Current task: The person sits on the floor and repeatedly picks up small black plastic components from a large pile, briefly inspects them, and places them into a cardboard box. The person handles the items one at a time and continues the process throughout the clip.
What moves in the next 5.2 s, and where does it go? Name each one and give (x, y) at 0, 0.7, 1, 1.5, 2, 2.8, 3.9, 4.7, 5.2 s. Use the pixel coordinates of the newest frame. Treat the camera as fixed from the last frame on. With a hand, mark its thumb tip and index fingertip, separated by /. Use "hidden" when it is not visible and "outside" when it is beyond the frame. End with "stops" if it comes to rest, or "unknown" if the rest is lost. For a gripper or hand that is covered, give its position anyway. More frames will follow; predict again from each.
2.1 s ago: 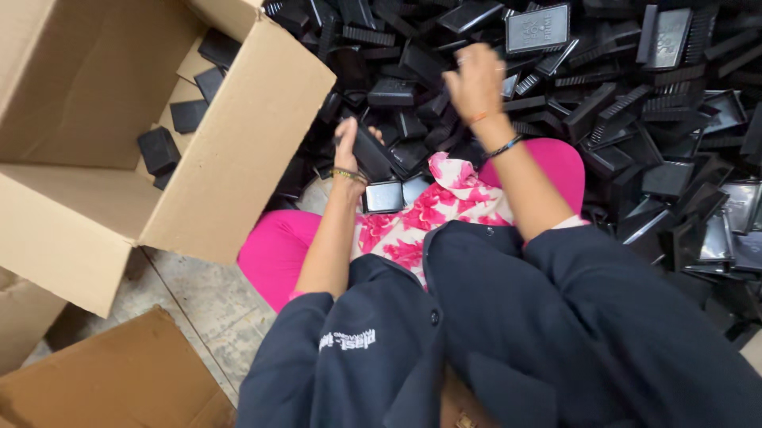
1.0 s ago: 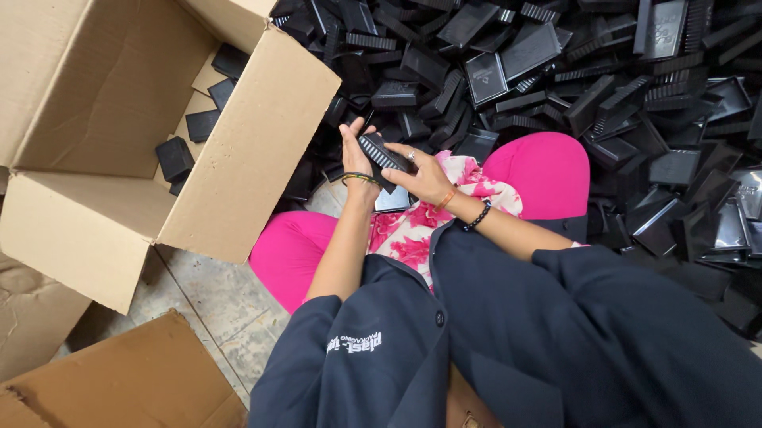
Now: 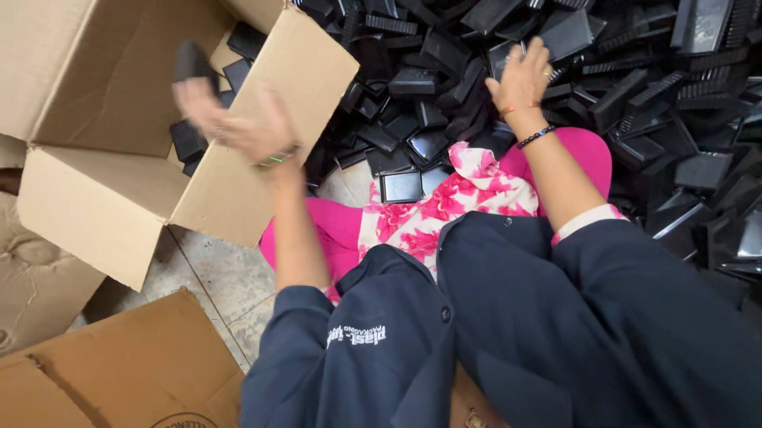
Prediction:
black plastic case tray: hidden (402, 82) (393, 129) (390, 145) (389, 148) (192, 85) hidden hidden hidden
black plastic case lid: (504, 59) (483, 93) (416, 148) (401, 142) (387, 141) (190, 83) (215, 85) stops
black plastic case tray: hidden hidden hidden hidden hidden hidden (402, 173) (389, 153) (398, 153)
black plastic case lid: hidden hidden hidden hidden hidden hidden (443, 89) (394, 142) (400, 144)
left hand: (274, 84)/(227, 83) (418, 76)/(406, 81) (369, 107)/(373, 107) (371, 124)/(382, 112) (388, 130)/(376, 114) (293, 93)/(249, 79) (386, 125)/(406, 134) (349, 116)/(377, 106) (358, 127)/(376, 135)
right hand: (484, 80)/(514, 41) (472, 117)/(489, 87) (406, 160)/(412, 131) (408, 161)/(408, 132) (404, 161)/(402, 136) (440, 69)/(453, 47) (453, 102)/(456, 90) (397, 166)/(399, 129) (405, 168)/(413, 152)

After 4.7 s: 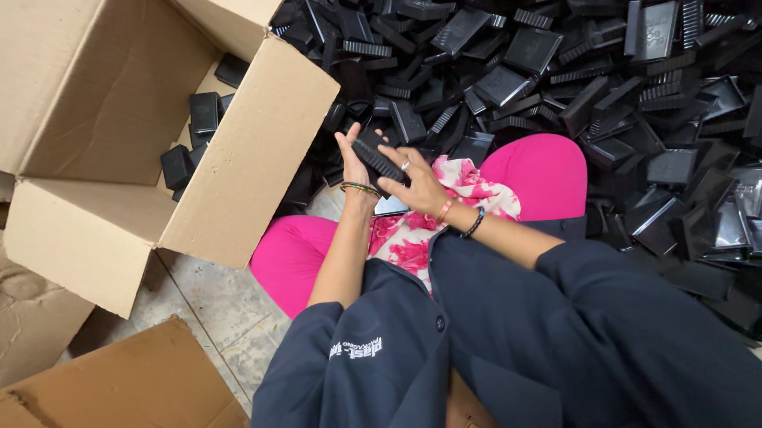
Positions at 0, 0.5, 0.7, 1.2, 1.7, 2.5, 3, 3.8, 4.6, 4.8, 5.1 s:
black plastic case tray: (376, 170) (385, 170) (366, 170) (200, 117) hidden hidden hidden hidden hidden hidden hidden
black plastic case lid: (381, 159) (387, 160) (366, 164) (199, 113) (197, 117) (197, 117) (197, 117) hidden hidden hidden hidden
black plastic case tray: hidden hidden hidden hidden (388, 170) (389, 163) (371, 171) (160, 83) hidden hidden hidden
black plastic case lid: (461, 30) (461, 30) (461, 30) (461, 30) (463, 33) (402, 163) (384, 167) (167, 76) hidden hidden hidden
black plastic case lid: hidden hidden hidden hidden hidden hidden hidden hidden (424, 149) (400, 141) hidden
black plastic case tray: hidden hidden hidden hidden hidden hidden hidden hidden (460, 122) (460, 115) (393, 142)
left hand: (336, 137)/(362, 126) (345, 146)/(363, 153) (352, 149)/(329, 153) (365, 152)/(358, 141) (373, 137)/(382, 133) (368, 136)/(370, 125) (359, 151)/(356, 133) (204, 100)/(126, 108) (390, 140)/(397, 152) (393, 145)/(362, 128) (363, 130)/(375, 96)
right hand: (384, 181)/(384, 145) (393, 183)/(399, 168) (386, 182)/(383, 162) (427, 121)/(430, 110) (423, 81)/(435, 49) (390, 183)/(398, 154) (375, 192)/(376, 158) (490, 124)/(499, 100) (480, 127)/(490, 122) (481, 118)/(485, 117) (460, 144)/(459, 149)

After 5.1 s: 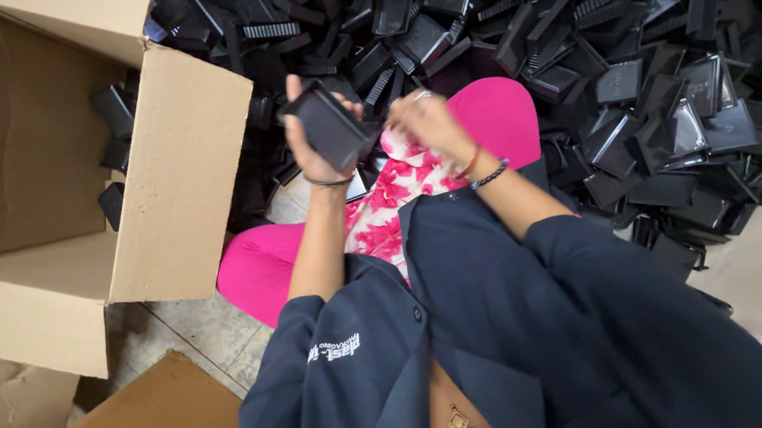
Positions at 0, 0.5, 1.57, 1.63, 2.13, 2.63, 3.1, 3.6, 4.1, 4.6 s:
black plastic case tray: (327, 125) (342, 151) (320, 157) (318, 154) (171, 135) hidden hidden hidden hidden hidden
black plastic case lid: hidden (484, 1) (325, 151) (322, 148) (173, 129) hidden hidden hidden hidden hidden
black plastic case tray: hidden hidden hidden hidden hidden hidden hidden (297, 87) (299, 162) (332, 169)
left hand: (290, 122)/(295, 80) (301, 130)/(327, 115) (302, 145)/(296, 125) (311, 142)/(296, 123) (151, 132)/(119, 118) (432, 55)/(436, 17) (440, 58)/(434, 23) (311, 89)/(292, 76) (250, 157)/(280, 120) (288, 138)/(306, 137)
right hand: (403, 106)/(404, 111) (449, 10)/outside (332, 178)/(327, 142) (333, 175)/(328, 143) (390, 111)/(392, 96) (484, 23)/outside (455, 33)/(473, 19) (384, 45)/(404, 8) (432, 43)/outside (410, 57)/(399, 33)

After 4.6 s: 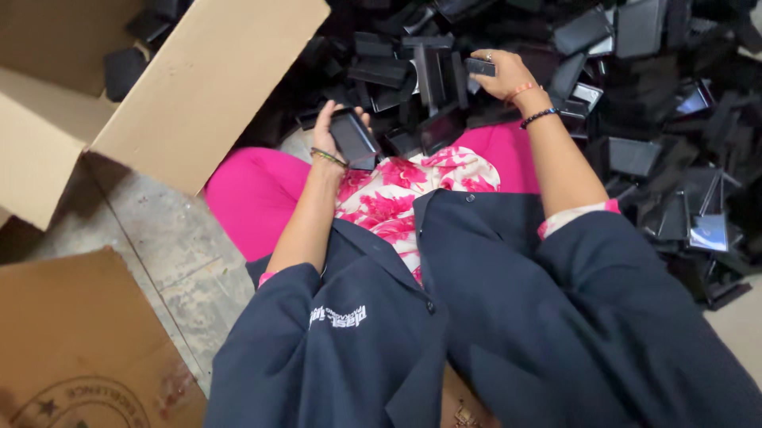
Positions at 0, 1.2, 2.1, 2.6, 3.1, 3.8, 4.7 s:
black plastic case lid: (480, 67) (432, 71) (371, 130) (354, 144) hidden hidden hidden
black plastic case lid: hidden hidden hidden hidden (440, 95) (418, 112) (369, 133)
black plastic case tray: hidden hidden hidden hidden hidden (349, 93) (356, 135)
left hand: (326, 92)/(343, 99) (302, 102)/(332, 102) (339, 114)/(353, 95) (357, 140)/(347, 108) unknown
right hand: (467, 68)/(466, 44) (411, 56)/(429, 51) (368, 162)/(370, 127) (371, 161)/(370, 142) (425, 106)/(437, 89) (418, 103)/(420, 75) (369, 152)/(371, 122)

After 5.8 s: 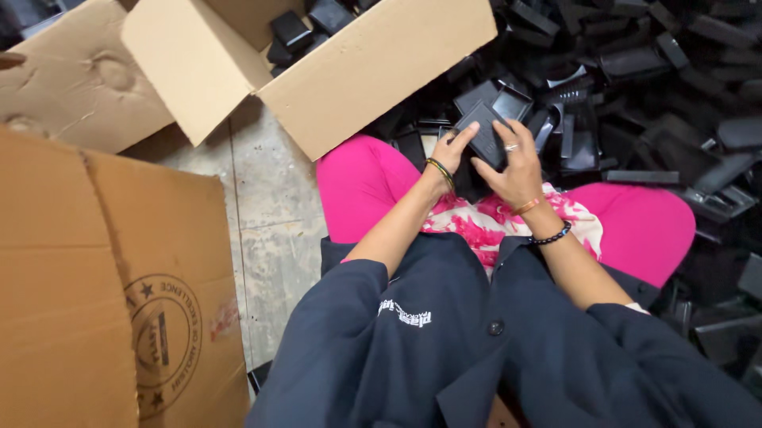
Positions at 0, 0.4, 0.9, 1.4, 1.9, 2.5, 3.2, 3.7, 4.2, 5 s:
black plastic case lid: (486, 133) (461, 155) (461, 153) hidden hidden hidden hidden hidden hidden hidden
black plastic case tray: (512, 106) (512, 106) (512, 106) (512, 106) (510, 112) (473, 143) (478, 164) (471, 155) (470, 159) (462, 131)
black plastic case lid: hidden hidden hidden hidden (557, 116) (489, 146) (481, 160) (464, 149) (464, 154) (452, 127)
left hand: (468, 120)/(480, 124) (428, 112)/(461, 115) (431, 116)/(446, 127) (367, 14)/(327, 16) (516, 117)/(496, 78) (456, 111)/(477, 109) (455, 125)/(480, 117) (457, 141)/(459, 129) (456, 153)/(461, 148) (442, 128)/(440, 124)
right hand: (476, 158)/(500, 120) (455, 174)/(468, 146) (470, 176)/(484, 155) (513, 145)/(526, 130) (548, 105)/(562, 109) (483, 167)/(492, 153) (470, 170)/(490, 141) (487, 167)/(478, 160) (491, 179)/(487, 164) (486, 164)/(489, 158)

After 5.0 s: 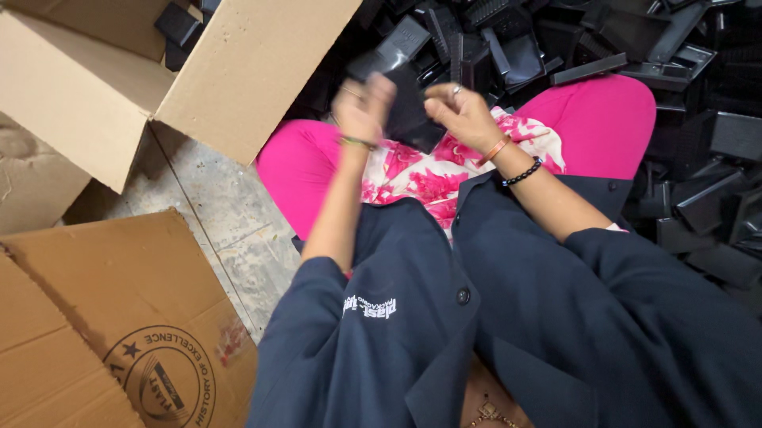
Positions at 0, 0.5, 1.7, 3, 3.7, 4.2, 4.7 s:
black plastic case lid: (383, 76) (164, 35) hidden hidden hidden hidden hidden
black plastic case tray: hidden (442, 30) (397, 103) hidden hidden hidden hidden
black plastic case lid: hidden (473, 69) (421, 95) hidden hidden hidden hidden
black plastic case tray: hidden hidden hidden hidden (391, 101) (399, 122) (393, 101)
black plastic case lid: hidden hidden hidden (413, 134) (431, 105) (423, 123) (426, 110)
left hand: (372, 81)/(370, 77) (462, 36)/(443, 26) (369, 70)/(408, 60) unknown
right hand: (431, 103)/(434, 96) (451, 88)/(484, 55) (420, 109)/(429, 82) (411, 133)/(416, 121) (445, 106)/(440, 85) (424, 143)/(423, 104) (417, 115)/(426, 85)

